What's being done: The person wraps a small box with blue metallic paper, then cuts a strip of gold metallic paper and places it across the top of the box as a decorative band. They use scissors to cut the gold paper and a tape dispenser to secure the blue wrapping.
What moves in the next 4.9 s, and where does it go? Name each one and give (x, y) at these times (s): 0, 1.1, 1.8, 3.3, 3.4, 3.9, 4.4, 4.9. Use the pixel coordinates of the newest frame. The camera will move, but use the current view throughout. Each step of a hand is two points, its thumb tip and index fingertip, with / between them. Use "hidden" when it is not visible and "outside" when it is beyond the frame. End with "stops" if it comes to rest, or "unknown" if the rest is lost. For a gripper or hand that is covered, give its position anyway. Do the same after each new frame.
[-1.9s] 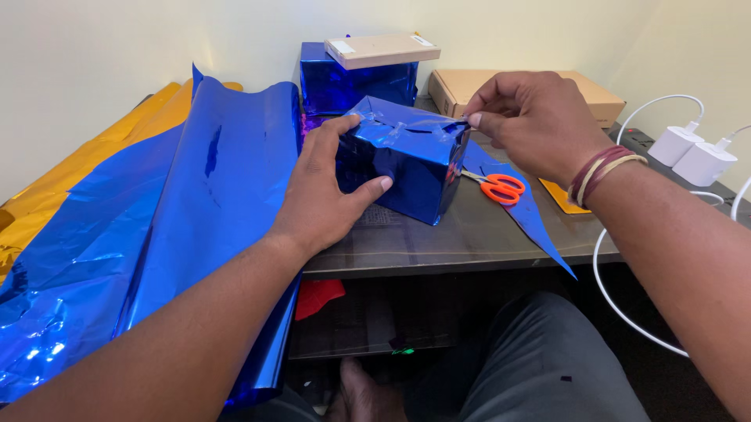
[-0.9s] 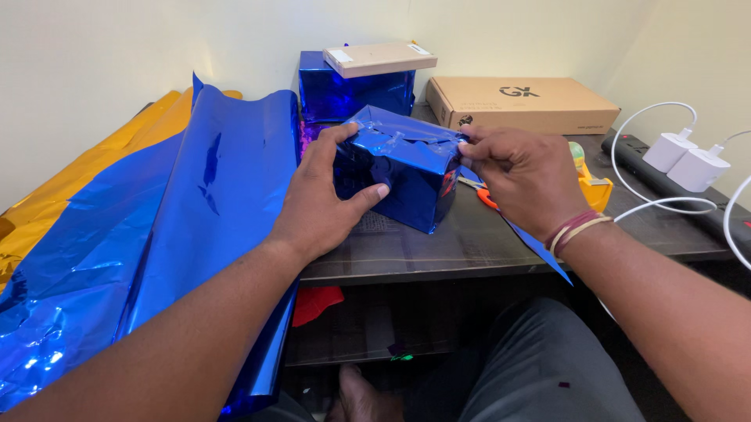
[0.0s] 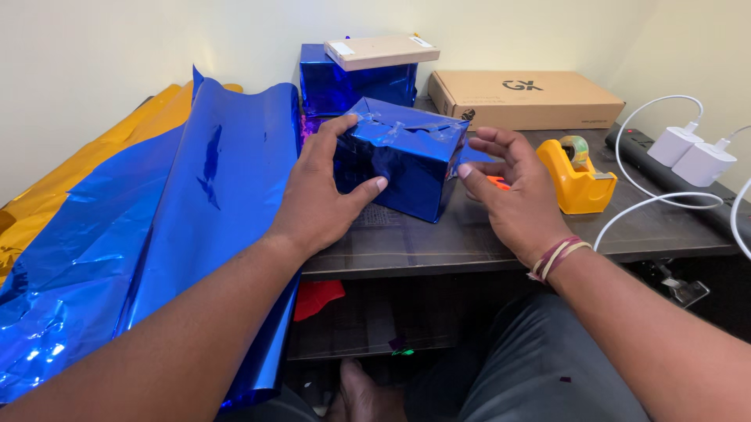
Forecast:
small blue foil-wrapped box: (402, 158) (413, 121) (411, 125) (396, 142) (402, 140) (417, 134) (423, 129) (423, 129)
left hand: (380, 183)/(351, 117) (385, 174)/(328, 116) (386, 183)/(335, 119) (381, 178)/(352, 151) (376, 181)/(360, 147) (385, 194)/(372, 150) (401, 205)/(378, 144) (392, 212)/(360, 147)
right hand: (462, 170)/(475, 132) (470, 163)/(471, 143) (458, 170)/(463, 155) (439, 208)/(439, 155) (438, 206)/(443, 152) (437, 199)/(456, 157) (437, 201)/(455, 144) (437, 202)/(445, 155)

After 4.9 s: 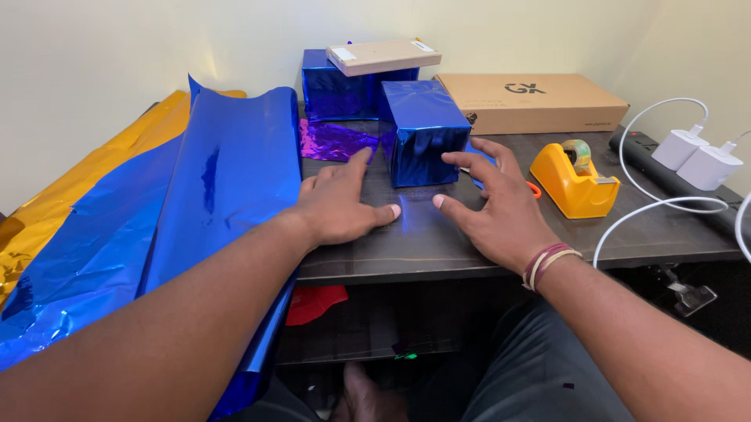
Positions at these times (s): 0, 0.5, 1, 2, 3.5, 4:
large blue metallic paper sheet: (199, 220) (213, 219) (235, 239) (259, 245) (284, 233) (268, 227)
large gold metallic paper sheet: (87, 169) (87, 169) (87, 169) (87, 169) (87, 169) (114, 222)
left hand: (394, 215)/(362, 150) (351, 117)/(353, 137) (262, 172)/(203, 142) (297, 182)/(283, 194) (229, 159)/(205, 142) (80, 183)/(55, 193)
right hand: (439, 204)/(447, 158) (441, 205)/(452, 197) (410, 213)/(417, 206) (332, 221)/(329, 184) (317, 231)/(325, 193) (292, 241)/(313, 187)

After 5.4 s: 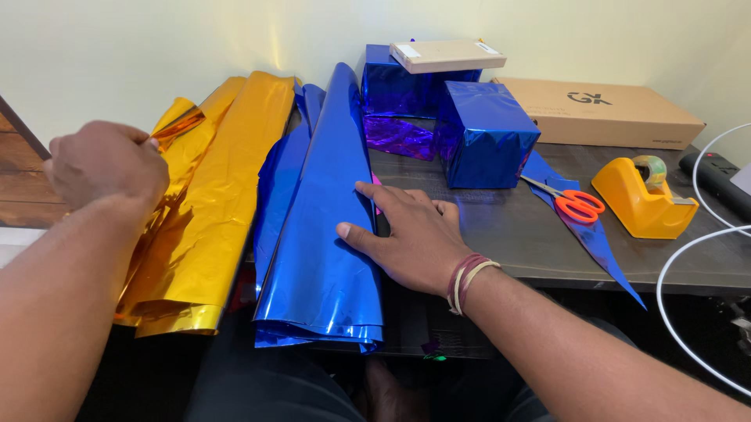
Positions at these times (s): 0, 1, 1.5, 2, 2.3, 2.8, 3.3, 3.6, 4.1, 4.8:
large blue metallic paper sheet: (319, 217) (330, 218) (325, 216) (360, 211) (358, 318) stops
large gold metallic paper sheet: (199, 205) (237, 216) (222, 222) (261, 222) (262, 217) (251, 192) (254, 200) (258, 196) stops
left hand: (150, 145)/(147, 145) (269, 126)/(280, 132) (257, 167)/(234, 170) (319, 123)/(317, 131) (358, 151)/(352, 154) (388, 150)/(388, 153) (396, 236)/(391, 197) (397, 231)/(388, 194) (388, 215)/(378, 186) (395, 228)/(372, 187)
right hand: (342, 236)/(361, 187) (348, 240)/(358, 191) (348, 240)/(358, 197) (357, 245)/(360, 199) (377, 193)/(374, 191) (410, 192)/(407, 198) (441, 180)/(432, 180) (444, 196)/(448, 178) (573, 194)/(570, 183) (577, 215)/(580, 212)

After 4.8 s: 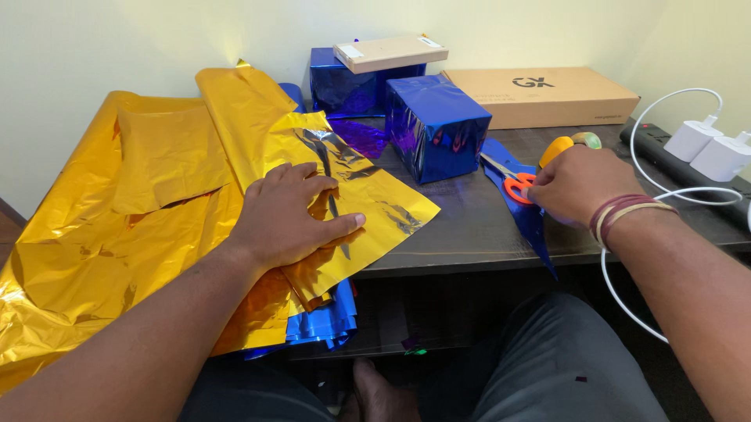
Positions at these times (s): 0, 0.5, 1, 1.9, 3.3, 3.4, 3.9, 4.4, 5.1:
orange-handled scissors: (514, 183) (520, 178) (526, 108) (506, 223) (480, 222) (480, 221) (468, 217) (464, 213) (461, 212)
right hand: (533, 194)/(538, 191) (543, 184)/(547, 188) (543, 124)/(530, 135) (499, 216)/(529, 248) (479, 217)/(498, 247) (478, 216)/(496, 246) (466, 213)/(486, 241) (460, 207)/(486, 240) (458, 205)/(485, 237)

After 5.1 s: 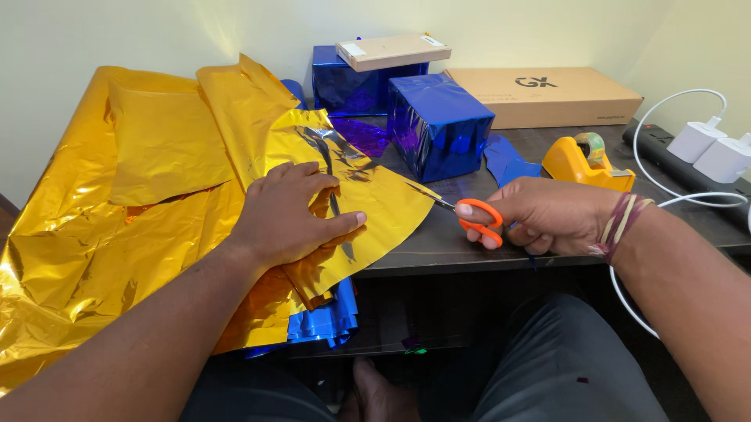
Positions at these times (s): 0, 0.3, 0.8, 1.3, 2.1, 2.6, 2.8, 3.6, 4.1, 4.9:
orange-handled scissors: (461, 212) (464, 212) (462, 212) (452, 207) (452, 202) (451, 204) (451, 204) (433, 198) (439, 202) (419, 193)
right hand: (457, 205)/(483, 238) (464, 207)/(485, 237) (455, 207)/(482, 237) (445, 204)/(463, 228) (452, 195)/(467, 225) (451, 199)/(469, 226) (449, 199)/(466, 225) (424, 193)/(440, 219) (430, 197)/(446, 215) (411, 190)/(428, 214)

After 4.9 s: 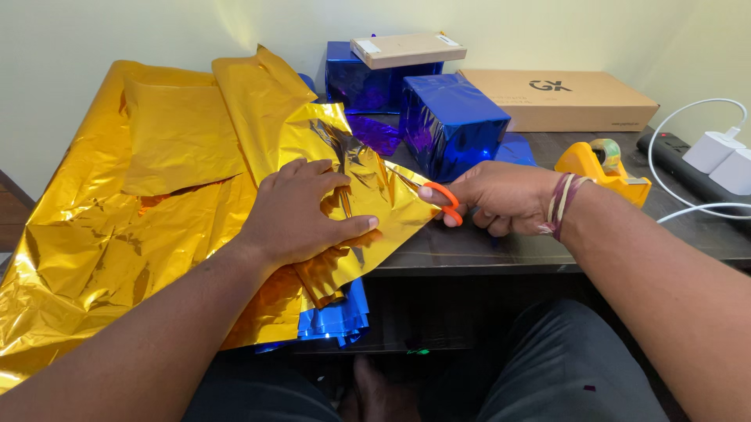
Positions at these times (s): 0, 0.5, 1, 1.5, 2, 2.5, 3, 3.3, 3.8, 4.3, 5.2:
orange-handled scissors: (432, 196) (435, 196) (436, 198) (425, 193) (424, 190) (426, 191) (424, 190) (416, 181) (414, 182) (416, 185) (404, 173)
right hand: (424, 192)/(440, 217) (432, 192)/(441, 213) (433, 195)/(443, 213) (419, 190)/(438, 218) (415, 185)/(438, 214) (423, 188)/(431, 212) (414, 188)/(435, 213) (405, 182)/(431, 206) (406, 178)/(422, 211) (406, 184)/(420, 211) (399, 173)/(415, 209)

